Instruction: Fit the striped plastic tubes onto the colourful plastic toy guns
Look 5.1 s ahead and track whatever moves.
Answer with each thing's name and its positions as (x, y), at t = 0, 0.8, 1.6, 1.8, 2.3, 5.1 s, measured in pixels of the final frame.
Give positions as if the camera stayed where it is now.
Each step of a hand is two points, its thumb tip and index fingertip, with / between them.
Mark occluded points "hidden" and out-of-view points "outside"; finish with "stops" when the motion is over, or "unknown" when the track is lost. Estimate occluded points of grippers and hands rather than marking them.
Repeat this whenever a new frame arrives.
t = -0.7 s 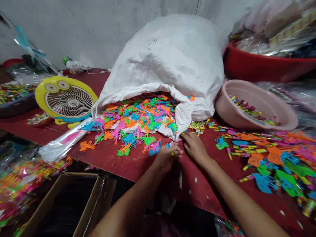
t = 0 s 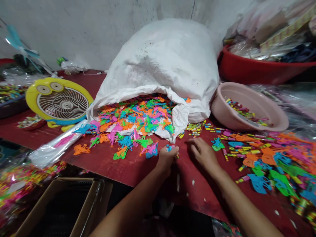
bunch of striped plastic tubes: (171, 150) (171, 148) (175, 149) (177, 147) (184, 145) (192, 163)
left hand: (180, 147)/(176, 151) (179, 143)/(179, 151) (185, 148)/(180, 148) (188, 148)/(183, 147) (196, 149)/(189, 146) (198, 159)/(196, 160)
right hand: (191, 145)/(186, 144) (185, 141)/(180, 138) (184, 150)/(179, 148) (202, 148)/(196, 143) (193, 145)/(188, 143) (196, 168)/(192, 167)

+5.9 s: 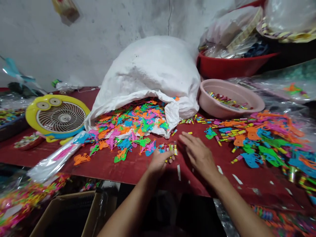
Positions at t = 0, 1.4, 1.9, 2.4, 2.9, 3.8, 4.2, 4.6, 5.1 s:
bunch of striped plastic tubes: (168, 151) (155, 150) (154, 151) (138, 151) (138, 151) (143, 154) (142, 159) (133, 156) (131, 153)
green toy gun: (143, 142) (143, 142) (143, 142) (143, 142) (143, 142) (143, 142) (143, 142) (143, 142) (154, 137)
yellow striped plastic tube: hidden (160, 167) (160, 167) (160, 167) (165, 149) hidden hidden hidden hidden
left hand: (176, 151)/(173, 152) (163, 144)/(161, 149) (161, 152)/(157, 149) (143, 151)/(140, 147) (147, 152)/(144, 150) (151, 156)/(151, 152) (152, 165)/(153, 154) (140, 154)/(135, 147) (140, 151)/(138, 150)
right hand: (188, 146)/(181, 137) (190, 142)/(193, 143) (166, 155)/(165, 158) (157, 153)/(155, 151) (169, 149)/(166, 150) (152, 168)/(143, 144) (150, 170)/(137, 153) (146, 143)/(143, 138) (151, 142)/(154, 141)

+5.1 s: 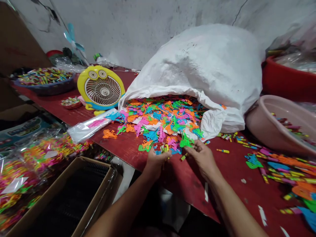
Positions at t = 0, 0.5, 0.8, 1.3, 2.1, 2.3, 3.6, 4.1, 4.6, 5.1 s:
bunch of striped plastic tubes: (162, 150) (188, 150) (198, 155) (199, 158) (204, 167) (204, 167) (171, 151) (167, 151) (176, 153) (197, 159)
green toy gun: (186, 142) (209, 169) (221, 171) (239, 174) (238, 173) (237, 172) (289, 162) hidden hidden hidden
blue and pink toy gun: (176, 149) (176, 149) (176, 149) (176, 149) (176, 149) (176, 149) (176, 149) (176, 149) (193, 151) (220, 168)
left hand: (174, 152)/(169, 149) (201, 148)/(196, 150) (215, 158)/(210, 161) (214, 165)/(207, 163) (222, 177)/(212, 170) (222, 178)/(213, 170) (182, 153)/(177, 156) (178, 151)/(174, 152) (186, 155)/(182, 157) (210, 166)/(204, 166)
right hand: (185, 147)/(187, 147) (206, 171)/(200, 169) (218, 172)/(210, 168) (230, 174)/(225, 176) (231, 176)/(225, 180) (230, 175)/(225, 181) (293, 164)/(272, 165) (185, 146)/(177, 144) (204, 160)/(197, 154) (217, 172)/(217, 156)

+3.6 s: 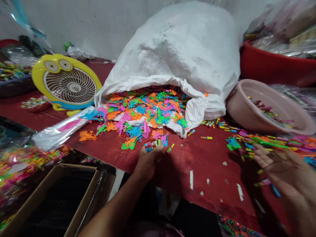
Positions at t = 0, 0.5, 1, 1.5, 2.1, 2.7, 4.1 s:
bunch of striped plastic tubes: (153, 145) (150, 146) (159, 146) (180, 150) (185, 155) (188, 158) (193, 166)
blue and pink toy gun: (164, 140) (164, 140) (175, 143) (201, 156) (208, 155) (205, 167) (215, 169)
left hand: (165, 146)/(160, 149) (161, 144)/(157, 145) (169, 147)/(165, 150) (192, 155)/(187, 156) (199, 161)/(190, 158) (199, 165)/(192, 160) (197, 171)/(199, 168)
right hand: (264, 142)/(248, 145) (170, 137)/(162, 137) (187, 150)/(180, 144) (199, 160)/(198, 144) (201, 155)/(204, 142) (203, 155)/(208, 151) (212, 161)/(210, 164)

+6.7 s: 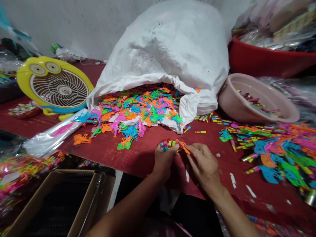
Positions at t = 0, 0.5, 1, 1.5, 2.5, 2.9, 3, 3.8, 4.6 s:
bunch of striped plastic tubes: hidden (169, 144) (175, 149) (177, 152) (156, 141) (157, 141) (159, 141) (161, 141) (169, 144)
orange and pink toy gun: (183, 147) (186, 149) (203, 153) (199, 152) (252, 142) (264, 157) stops
orange and green toy gun: hidden hidden hidden hidden hidden hidden hidden (171, 115) (185, 138)
right hand: (188, 153)/(184, 147) (190, 157)/(191, 142) (200, 157)/(199, 157) (197, 155)/(195, 157) (256, 140)/(255, 147) (206, 151)/(201, 140) (190, 151)/(184, 144) (174, 117)/(171, 116) (187, 150)/(183, 145)

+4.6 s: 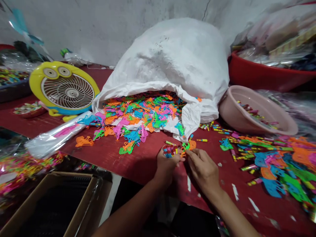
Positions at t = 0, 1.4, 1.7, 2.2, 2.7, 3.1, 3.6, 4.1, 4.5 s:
bunch of striped plastic tubes: (171, 151) (179, 158) (180, 162) (171, 154) (154, 147) (155, 147) (159, 150) (165, 150) (173, 151)
orange and green toy gun: (188, 146) (199, 155) (198, 156) (229, 151) (245, 162) (261, 171) stops
green and blue toy gun: (180, 128) (180, 128) (180, 128) (180, 128) (180, 128) (179, 128) (176, 146) (183, 149) (193, 156)
left hand: (181, 155)/(177, 150) (190, 161)/(184, 161) (187, 164)/(186, 162) (183, 155)/(179, 154) (165, 148)/(161, 146) (167, 147)/(164, 148) (172, 148)/(169, 150) (176, 157)/(171, 154) (184, 160)/(179, 156)
right hand: (189, 158)/(185, 152) (197, 162)/(199, 167) (196, 163)/(199, 167) (226, 152)/(226, 158) (231, 140)/(229, 137) (179, 133)/(181, 133) (185, 152)/(181, 144) (193, 159)/(193, 144) (197, 162)/(193, 149)

